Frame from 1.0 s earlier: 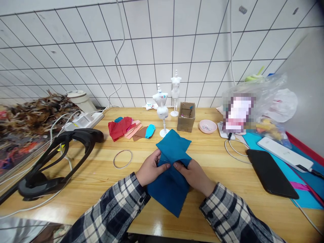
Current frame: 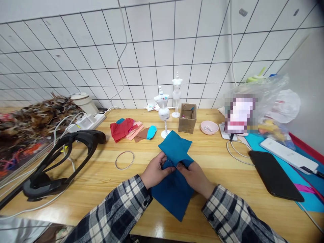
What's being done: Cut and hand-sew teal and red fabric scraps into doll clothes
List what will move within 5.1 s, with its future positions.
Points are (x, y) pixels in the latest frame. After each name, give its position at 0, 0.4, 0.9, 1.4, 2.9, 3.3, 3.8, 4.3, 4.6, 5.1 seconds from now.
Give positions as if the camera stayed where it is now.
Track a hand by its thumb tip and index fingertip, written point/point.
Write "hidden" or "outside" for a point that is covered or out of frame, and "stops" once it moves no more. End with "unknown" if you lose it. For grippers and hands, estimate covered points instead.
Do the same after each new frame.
flat teal fabric rectangle: (173, 191) (173, 191) (170, 198) (167, 197) (119, 139) stops
foldable teal fabric piece: (175, 144) (175, 144) (175, 144) (175, 144) (172, 167) (174, 156) (169, 169) (175, 162) (175, 150) (175, 149)
black thread snips: hidden hidden hidden (182, 161) (189, 153) (197, 147) (188, 152) (194, 147) (201, 147) (202, 147)
left hand: (178, 169)/(177, 153) (178, 168)/(177, 153) (174, 166)/(174, 170) (165, 194)/(166, 186) (169, 157)/(171, 151) (166, 153)/(163, 151) (163, 155)/(164, 153) (171, 160)/(164, 137) (167, 150)/(161, 137) (163, 144)/(161, 144)
right hand: (176, 163)/(172, 162) (176, 164)/(173, 164) (192, 178)/(187, 179) (184, 162)/(184, 158) (182, 155)/(185, 157) (190, 148)/(190, 152) (191, 162)/(186, 157) (183, 151)/(191, 150) (191, 147)/(197, 150) (191, 149)/(198, 151)

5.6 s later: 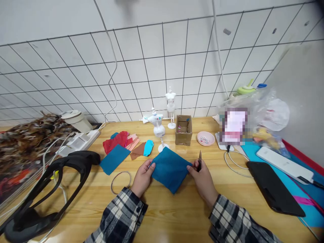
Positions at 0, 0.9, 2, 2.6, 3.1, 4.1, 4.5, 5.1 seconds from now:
foldable teal fabric piece: (171, 169) (173, 167) (174, 178) (170, 181) (169, 188) (172, 182) (172, 178) (171, 176)
black thread snips: (199, 161) (201, 166) (199, 161) (193, 164) (194, 163) (195, 159) stops
left hand: (157, 164)/(159, 163) (167, 175)/(172, 175) (176, 197)/(178, 183) (157, 183)/(165, 169) (165, 179)/(166, 172) (168, 205)/(170, 192) (170, 212)/(171, 190) (165, 189)/(165, 188)
right hand: (187, 166)/(196, 167) (187, 168)/(196, 172) (186, 169)/(195, 167) (181, 175)/(190, 169) (180, 170)/(190, 168) (177, 212)/(173, 191) (187, 196)/(175, 188) (185, 187)/(178, 185)

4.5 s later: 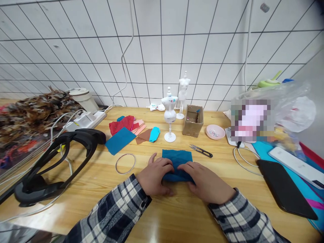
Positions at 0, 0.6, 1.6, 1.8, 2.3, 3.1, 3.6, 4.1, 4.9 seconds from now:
left hand: (173, 195)/(175, 175) (170, 173)/(170, 172) (174, 178)/(176, 175) (172, 175)/(175, 175) (174, 176)/(175, 171) (170, 167)/(173, 159) (173, 170)/(176, 169) (169, 165)/(173, 165) (168, 164)/(167, 165)
right hand: (191, 183)/(180, 174) (190, 174)/(183, 172) (185, 166)/(183, 162) (190, 165)/(187, 158) (185, 177)/(179, 172) (185, 165)/(183, 157) (185, 164)/(183, 154) (183, 167)/(181, 167) (185, 165)/(184, 159)

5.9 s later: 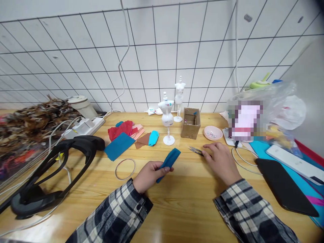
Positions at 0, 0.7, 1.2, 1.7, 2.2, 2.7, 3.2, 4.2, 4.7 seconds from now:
foldable teal fabric piece: (169, 164) (163, 158) (168, 162) (168, 162) (170, 163) (171, 163) (170, 164) (173, 165) (170, 164)
black thread snips: (198, 151) (187, 164) (178, 169) (176, 171) stops
left hand: (171, 169)/(173, 173) (166, 161)/(164, 160) (172, 167)/(168, 167) (172, 166)/(169, 167) (173, 170)/(171, 169) (174, 170)/(172, 170) (173, 168)/(172, 170) (174, 169)/(175, 171) (173, 167)/(172, 172)
right hand: (202, 152)/(202, 150) (189, 172)/(181, 167) (178, 171)/(180, 180) (178, 174)/(180, 182) (177, 174)/(179, 181) (175, 174)/(176, 182) (175, 172)/(177, 181) (174, 172)/(171, 176) (175, 171)/(179, 181)

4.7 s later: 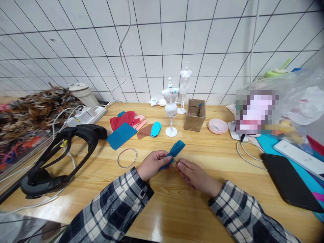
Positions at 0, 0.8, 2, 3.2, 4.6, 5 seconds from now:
foldable teal fabric piece: (172, 155) (174, 160) (183, 142) stops
black thread snips: (176, 161) (177, 162) (194, 147) hidden hidden (200, 150)
light turquoise fabric scrap: (155, 129) (155, 129) (155, 129) (169, 150) (148, 137) (148, 137)
bunch of red and magenta fabric scraps: (123, 119) (123, 119) (123, 119) (123, 119) hidden (153, 133)
left hand: (175, 158)/(173, 163) (178, 164)/(176, 168) (161, 146)/(158, 133) (162, 147)/(161, 147) unknown
right hand: (176, 162)/(180, 172) (175, 165)/(171, 167) (198, 152)/(196, 142) (184, 158)/(180, 146) (190, 150)/(182, 144) (183, 158)/(180, 145)

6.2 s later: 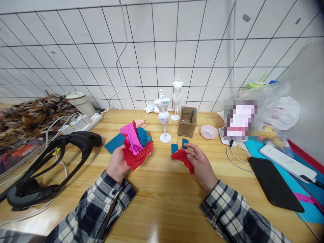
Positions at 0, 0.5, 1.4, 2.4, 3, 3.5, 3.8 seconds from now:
bunch of red and magenta fabric scraps: (135, 142) (156, 166) (155, 159) (157, 164) (114, 136) (123, 138) (123, 138)
large red fabric piece: (137, 157) (146, 184) (158, 175) (177, 161) (164, 170) (187, 211) (187, 180)
crumpled teal fabric scrap: (143, 136) (159, 171) (185, 151) hidden (105, 135) (110, 141) (110, 141)
left hand: (134, 141)/(140, 132) (153, 150)/(165, 157) (159, 157)/(165, 155) (156, 153)/(157, 149) (123, 143)/(109, 133) (175, 213)/(185, 179) (157, 187)/(162, 183)
right hand: (187, 153)/(187, 146) (177, 175)/(171, 150) (184, 153)/(184, 154) (195, 161)/(194, 150) (190, 162)/(187, 150) (204, 187)/(195, 176) (209, 155)/(204, 144)

